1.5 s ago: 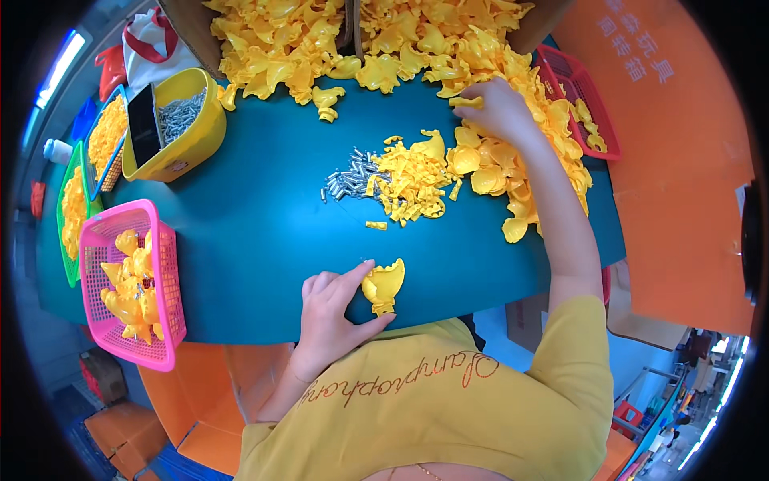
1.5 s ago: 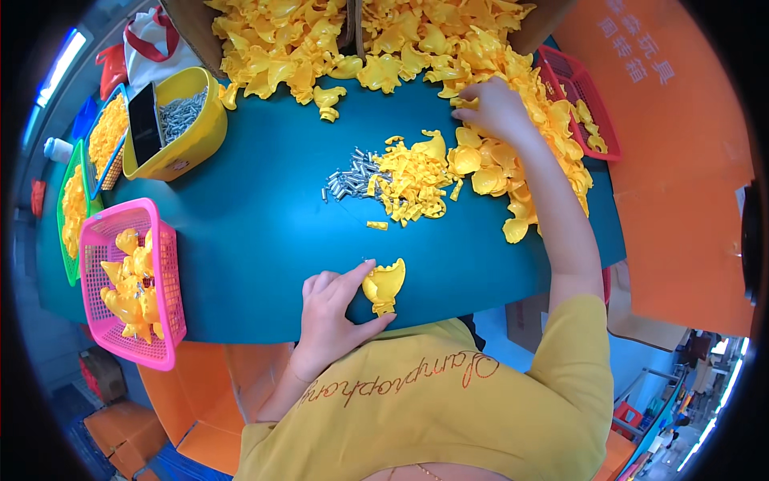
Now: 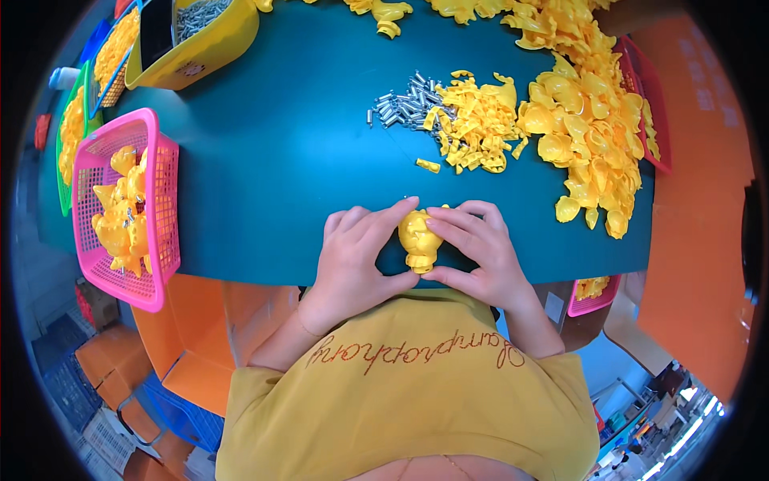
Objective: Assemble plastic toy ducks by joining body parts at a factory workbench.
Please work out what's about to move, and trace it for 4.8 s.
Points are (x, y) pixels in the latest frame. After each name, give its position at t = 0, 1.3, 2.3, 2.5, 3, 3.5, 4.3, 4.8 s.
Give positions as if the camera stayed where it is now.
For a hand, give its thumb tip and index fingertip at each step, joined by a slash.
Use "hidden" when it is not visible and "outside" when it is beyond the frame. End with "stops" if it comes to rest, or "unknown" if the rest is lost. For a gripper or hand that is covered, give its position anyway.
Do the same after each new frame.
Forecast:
yellow duck body half with metal pin: (418, 243) (431, 266) (430, 257) (429, 256) (420, 255) (118, 217) hidden hidden
yellow duck body half: (419, 237) (431, 259) (430, 248) (429, 246) (421, 246) (125, 211) hidden hidden
left hand: (410, 268)/(419, 202) (427, 305)/(422, 233) (420, 259)/(422, 241) (420, 260)/(419, 240) (416, 270)/(417, 234) (138, 231)/(109, 226) (321, 9)/outside (343, 24)/(345, 15)
right hand: (427, 279)/(426, 226) (435, 298)/(443, 230) (435, 261)/(436, 243) (435, 261)/(435, 243) (435, 268)/(434, 236) (506, 193)/(516, 172) (486, 223)/(498, 200) (500, 238)/(511, 209)

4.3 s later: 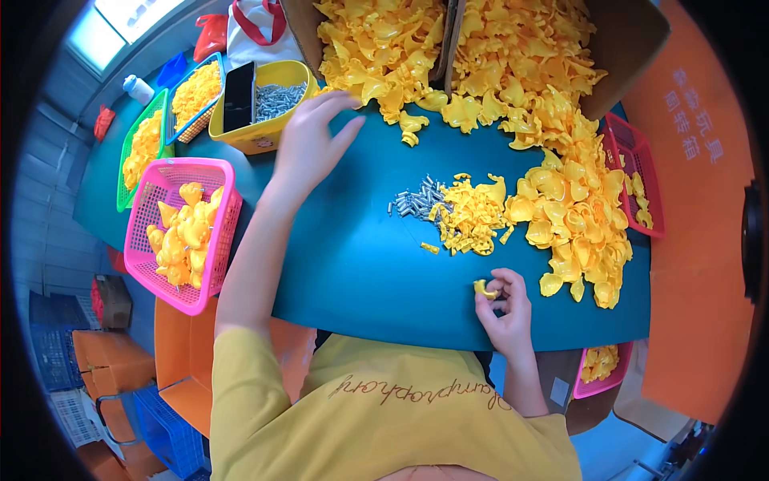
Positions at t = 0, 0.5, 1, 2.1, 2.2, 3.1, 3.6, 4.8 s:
yellow duck body half: hidden (381, 122) (420, 300) (420, 299) (420, 299) (422, 299) (422, 298) (418, 305)
yellow oval duck belly piece: (485, 290) (490, 298) (433, 302) (418, 299) (418, 298) (418, 299) (409, 301) (410, 302)
small yellow plastic insert: (430, 248) (430, 248) (430, 248) (430, 248) (430, 248) (430, 248) (430, 248) (428, 290)
left hand: (360, 122)/(354, 102) (375, 135)/(377, 128) (394, 314)/(412, 306) (417, 322)/(412, 275) (417, 322)/(413, 275) (419, 323)/(414, 276) (411, 327)/(411, 277) (414, 335)/(415, 279)
right hand: (477, 298)/(488, 278) (490, 311)/(501, 287) (426, 316)/(433, 289) (421, 311)/(424, 304) (421, 310)/(424, 303) (420, 315)/(424, 309) (408, 318)/(418, 310) (439, 300)/(434, 289)

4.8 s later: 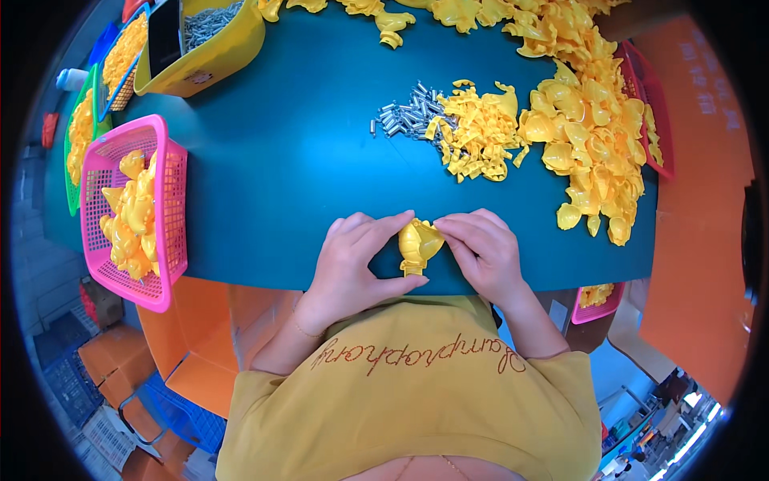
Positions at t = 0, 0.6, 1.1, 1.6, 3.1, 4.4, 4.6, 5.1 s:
small metal pin: hidden hidden hidden hidden (446, 186) (415, 216) (413, 215) (406, 211)
yellow duck body half: hidden hidden hidden hidden hidden hidden (538, 125) (506, 107)
right hand: (443, 236)/(437, 224) (461, 238)/(443, 222) (505, 129)/(505, 118) (564, 110)/(561, 101) (452, 191)/(448, 183) (420, 233)/(410, 203) (419, 242)/(405, 209) (520, 109)/(502, 82)

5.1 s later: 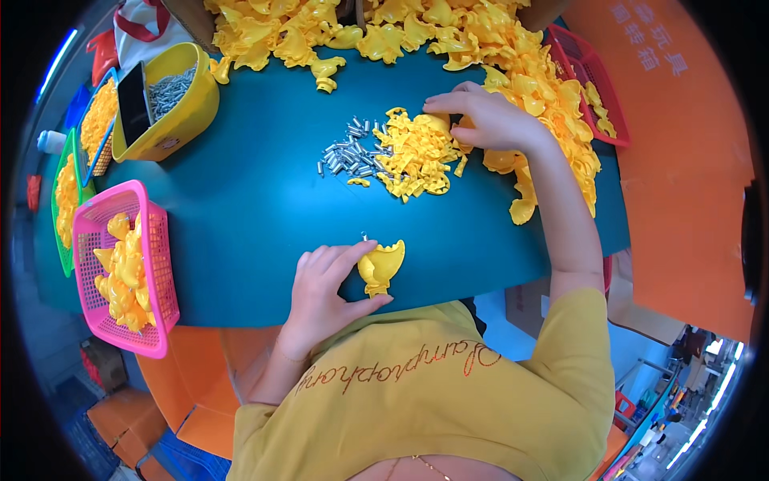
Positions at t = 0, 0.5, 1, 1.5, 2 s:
yellow duck body half: (442, 124) (447, 134) (442, 138) (451, 143) (418, 257)
right hand: (455, 122)/(435, 101) (453, 153)/(431, 120) (434, 167)/(446, 128) (464, 148)/(462, 126) (423, 290)/(426, 240)

